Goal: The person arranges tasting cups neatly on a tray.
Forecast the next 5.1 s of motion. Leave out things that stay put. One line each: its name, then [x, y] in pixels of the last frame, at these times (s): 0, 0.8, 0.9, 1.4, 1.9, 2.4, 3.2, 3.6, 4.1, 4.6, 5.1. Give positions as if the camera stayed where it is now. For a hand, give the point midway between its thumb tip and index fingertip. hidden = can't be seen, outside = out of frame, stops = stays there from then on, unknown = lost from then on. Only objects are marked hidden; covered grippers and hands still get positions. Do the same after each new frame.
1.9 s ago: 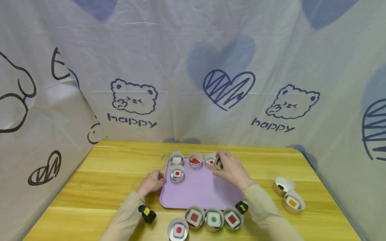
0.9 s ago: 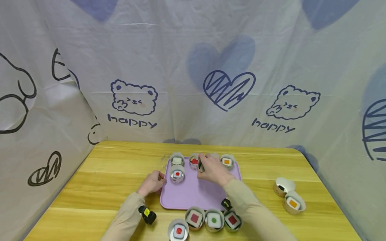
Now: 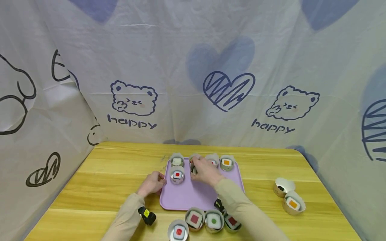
right hand: [191, 168] [189, 168] [189, 168] [191, 168] [193, 165] [201, 163] [229, 161] [243, 160] [260, 160] [269, 165] [270, 173]

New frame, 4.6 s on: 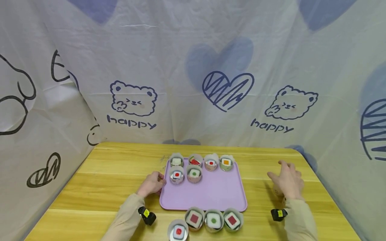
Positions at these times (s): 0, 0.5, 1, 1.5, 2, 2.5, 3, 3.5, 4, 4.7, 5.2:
paper cup with white rice ball: hidden hidden hidden hidden [282, 185] [282, 182] [279, 178] [273, 176] [267, 175] [257, 173] [247, 174]
right hand: [268, 165] [270, 173] [270, 177] [271, 179] [272, 179] [271, 174] [268, 171] [261, 170] [256, 169] [247, 167] [238, 170]

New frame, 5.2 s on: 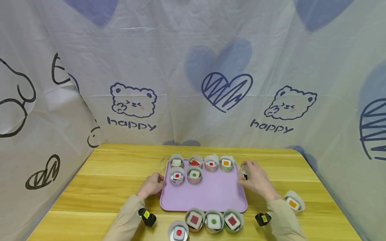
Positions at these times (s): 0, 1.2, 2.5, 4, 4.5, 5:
paper cup with white rice ball: [247, 175] [226, 173] [215, 174] [212, 177] stops
right hand: [238, 171] [218, 170] [207, 171] [206, 172] [209, 170] [216, 167]

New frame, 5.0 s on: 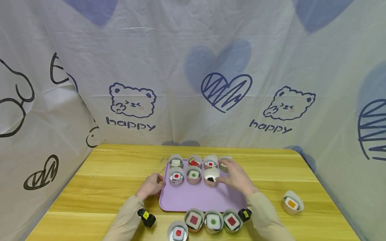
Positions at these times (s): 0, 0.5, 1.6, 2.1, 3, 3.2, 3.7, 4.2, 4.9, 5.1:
right hand: [215, 167] [223, 167] [262, 171] [272, 176] [275, 187] [275, 190] [275, 194] [276, 196] [277, 191] [276, 188]

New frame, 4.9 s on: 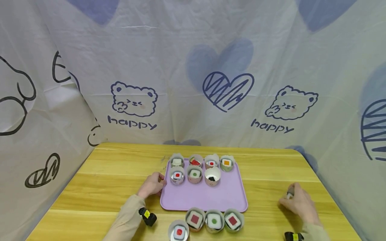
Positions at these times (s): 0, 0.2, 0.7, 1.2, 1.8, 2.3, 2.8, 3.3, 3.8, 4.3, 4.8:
paper cup with orange-centered sushi: [293, 199] [291, 197] [286, 194] [279, 190] [267, 185] [256, 182] [247, 181] [239, 179] [236, 178] [233, 179] [233, 180]
right hand: [279, 191] [278, 188] [275, 184] [268, 181] [259, 177] [248, 176] [239, 175] [232, 173] [228, 174] [226, 175] [226, 176]

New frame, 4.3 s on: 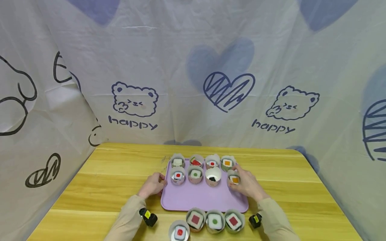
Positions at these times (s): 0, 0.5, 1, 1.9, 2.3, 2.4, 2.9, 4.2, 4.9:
left hand: [166, 178] [166, 179] [166, 178] [166, 178] [166, 178] [166, 178] [166, 178] [181, 194] [189, 218]
right hand: [227, 175] [226, 176] [227, 176] [227, 175] [235, 173] [237, 173] [239, 177] stops

